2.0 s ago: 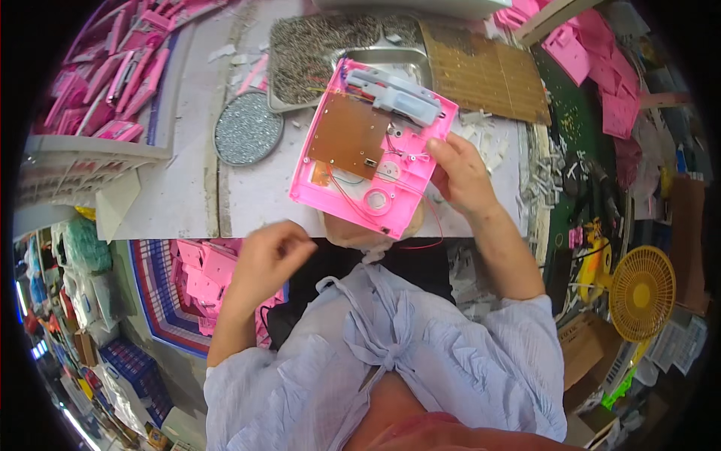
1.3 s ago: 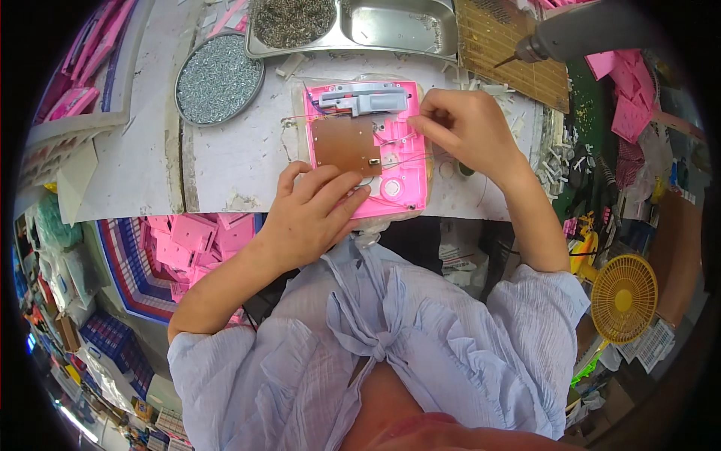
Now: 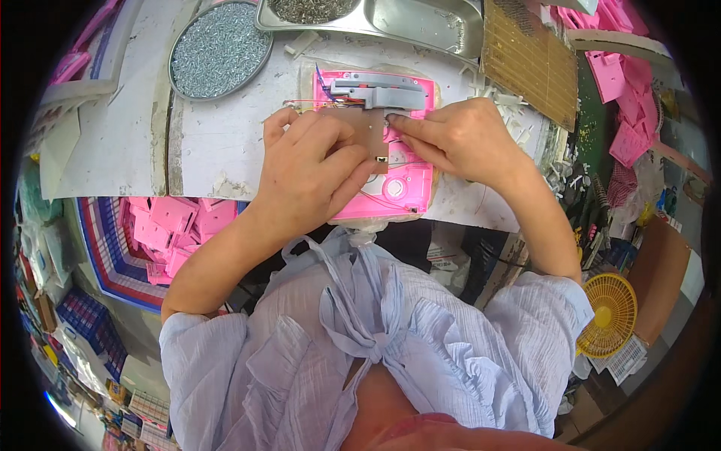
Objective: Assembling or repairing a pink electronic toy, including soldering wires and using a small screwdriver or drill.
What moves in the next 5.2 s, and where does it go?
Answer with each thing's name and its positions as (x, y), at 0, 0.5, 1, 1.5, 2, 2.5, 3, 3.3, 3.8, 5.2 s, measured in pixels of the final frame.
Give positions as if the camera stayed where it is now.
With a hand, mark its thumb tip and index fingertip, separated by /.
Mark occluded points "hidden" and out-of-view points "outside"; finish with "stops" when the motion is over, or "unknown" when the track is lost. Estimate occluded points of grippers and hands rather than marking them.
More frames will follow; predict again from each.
left hand: (363, 169)/(363, 155) (383, 168)/(390, 136) (383, 173)/(395, 132) (355, 232)/(367, 220) (317, 251)/(312, 244) (323, 223)/(326, 209) (321, 224)/(320, 214) (320, 224)/(321, 215) (321, 230)/(321, 219) (314, 224)/(320, 213)
right hand: (413, 140)/(399, 122) (437, 139)/(424, 121) (449, 185)/(448, 141) (385, 241)/(381, 193) (334, 233)/(330, 209) (410, 139)/(414, 132) (398, 139)/(404, 135) (446, 102)/(444, 95) unknown

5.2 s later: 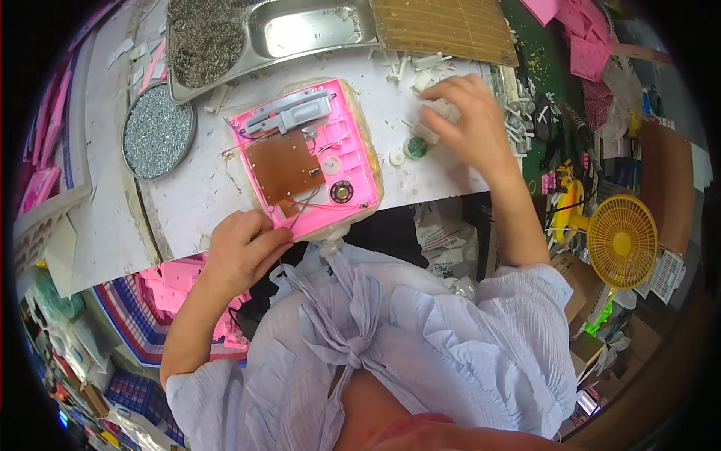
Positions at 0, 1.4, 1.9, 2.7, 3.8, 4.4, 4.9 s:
white plastic latch with pin: hidden (345, 177) (406, 191) (350, 162) stops
small silver motor: hidden hidden hidden hidden hidden (422, 150) (460, 166)
left hand: (288, 247)/(288, 236) (284, 186)/(284, 178) (325, 164)/(323, 142) (299, 172)/(298, 165) (317, 197)/(328, 171) (397, 162)/(384, 154) (427, 101)/(410, 98)
right hand: (423, 123)/(424, 105) (359, 193)/(354, 159) (411, 208)/(402, 174) (379, 170)/(366, 153) (499, 111)/(499, 99) (420, 154)/(422, 118) (445, 184)/(451, 142)

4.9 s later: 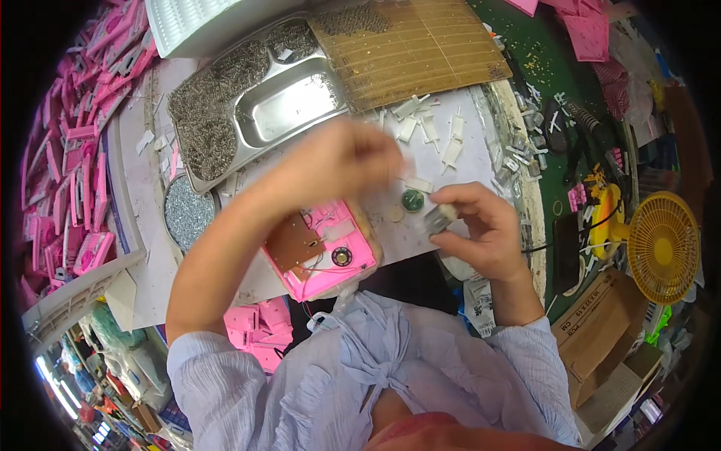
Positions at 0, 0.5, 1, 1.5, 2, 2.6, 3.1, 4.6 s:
small silver motor: (439, 219) (437, 212) (437, 225) (447, 203) (421, 193) (356, 257) (349, 258) (336, 276)
left hand: (391, 160)/(381, 157) (343, 33)/(322, 34) (338, 28)/(318, 26) (337, 22)/(325, 22) (389, 133)/(381, 126) (345, 279)/(330, 262) (347, 282)/(325, 263) (330, 277)/(322, 270)
right hand: (427, 240)/(424, 197) (431, 234)/(431, 193) (433, 243)/(431, 204) (440, 219)/(440, 184) (433, 203)/(415, 176) (367, 271)/(343, 237) (359, 272)/(337, 240) (351, 283)/(328, 277)

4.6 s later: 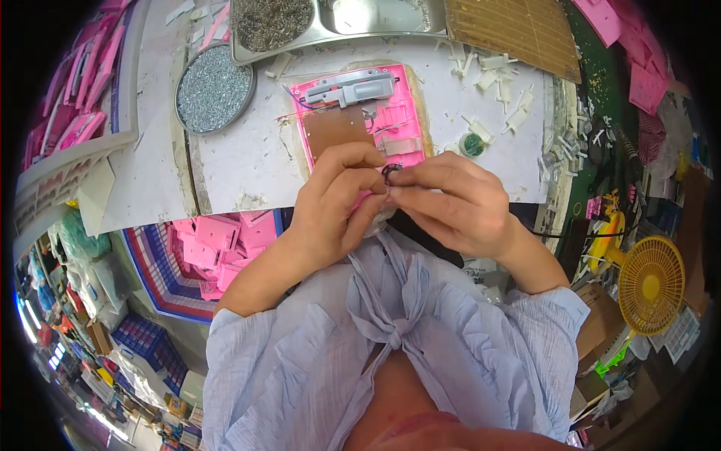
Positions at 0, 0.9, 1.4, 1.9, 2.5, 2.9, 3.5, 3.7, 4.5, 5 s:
small silver motor: (393, 192) (411, 137) (399, 116) stops
black soldering iron: (629, 160) (629, 160) (629, 160) (629, 160) (629, 160) (629, 160) (629, 160) (632, 164) (504, 157) (492, 169)
left hand: (378, 194)/(379, 180) (367, 171)/(371, 161) (313, 135)/(307, 127) (335, 154)/(330, 149) (324, 167)/(311, 131) (375, 125)/(385, 120) (371, 134)/(373, 117) (372, 132)/(374, 115) (385, 130)/(386, 120) (388, 130)/(386, 120)
right hand: (407, 204)/(398, 186) (430, 150)/(422, 124) (410, 126)/(404, 108) (403, 127)/(397, 110) (374, 129)/(362, 118) (402, 131)/(395, 118) (634, 190)/(631, 184) (648, 187)/(645, 177) (486, 180)/(508, 160) (477, 186)/(487, 162)

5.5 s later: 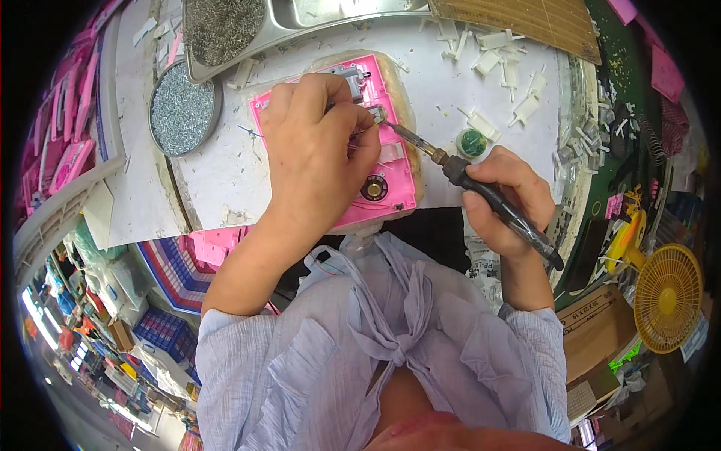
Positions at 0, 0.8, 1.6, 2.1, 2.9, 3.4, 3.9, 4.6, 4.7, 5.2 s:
black soldering iron: (473, 187) (482, 191) (472, 180) (463, 179) (464, 178) (480, 175) (499, 171) (485, 137) (454, 112) (397, 76)
left hand: (364, 131)/(361, 121) (364, 130)/(360, 120) (367, 118)/(359, 113) (365, 118)/(358, 112) (366, 117)/(358, 112) (366, 118)/(355, 113) (320, 140)/(302, 96) (296, 124)/(294, 117) (309, 119)/(307, 113) (311, 118)/(312, 114)
right hand: (459, 192)/(470, 167) (469, 195)/(482, 183) (457, 177)/(468, 159) (448, 179)/(456, 165) (454, 179)/(461, 168) (470, 176)/(482, 158) (486, 176)/(498, 157) (447, 166)/(467, 120) (407, 152)/(422, 90) (332, 111)/(312, 53)

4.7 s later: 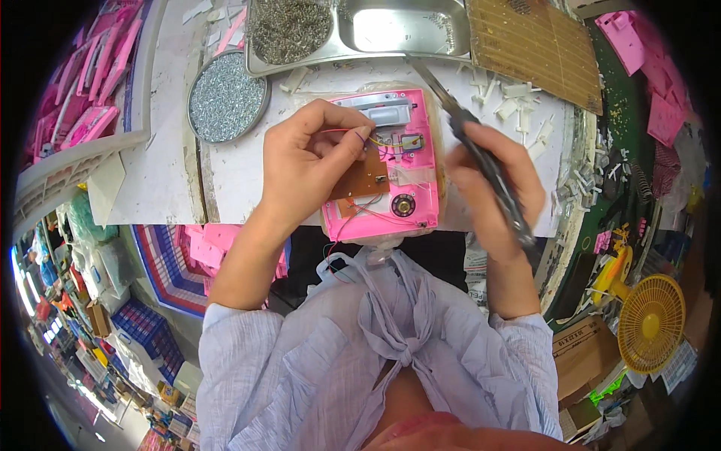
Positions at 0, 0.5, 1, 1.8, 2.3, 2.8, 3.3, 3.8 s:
black soldering iron: (477, 149) (421, 110) (408, 118) (413, 127) (489, 160) (455, 201) (449, 200) (461, 200)
right hand: (442, 176)/(464, 128) (386, 131)/(387, 79) (382, 133)/(377, 87) (391, 147)/(386, 103) (450, 175)/(476, 144) (439, 199)/(449, 179) (434, 193)/(436, 181) (443, 194)/(450, 177)

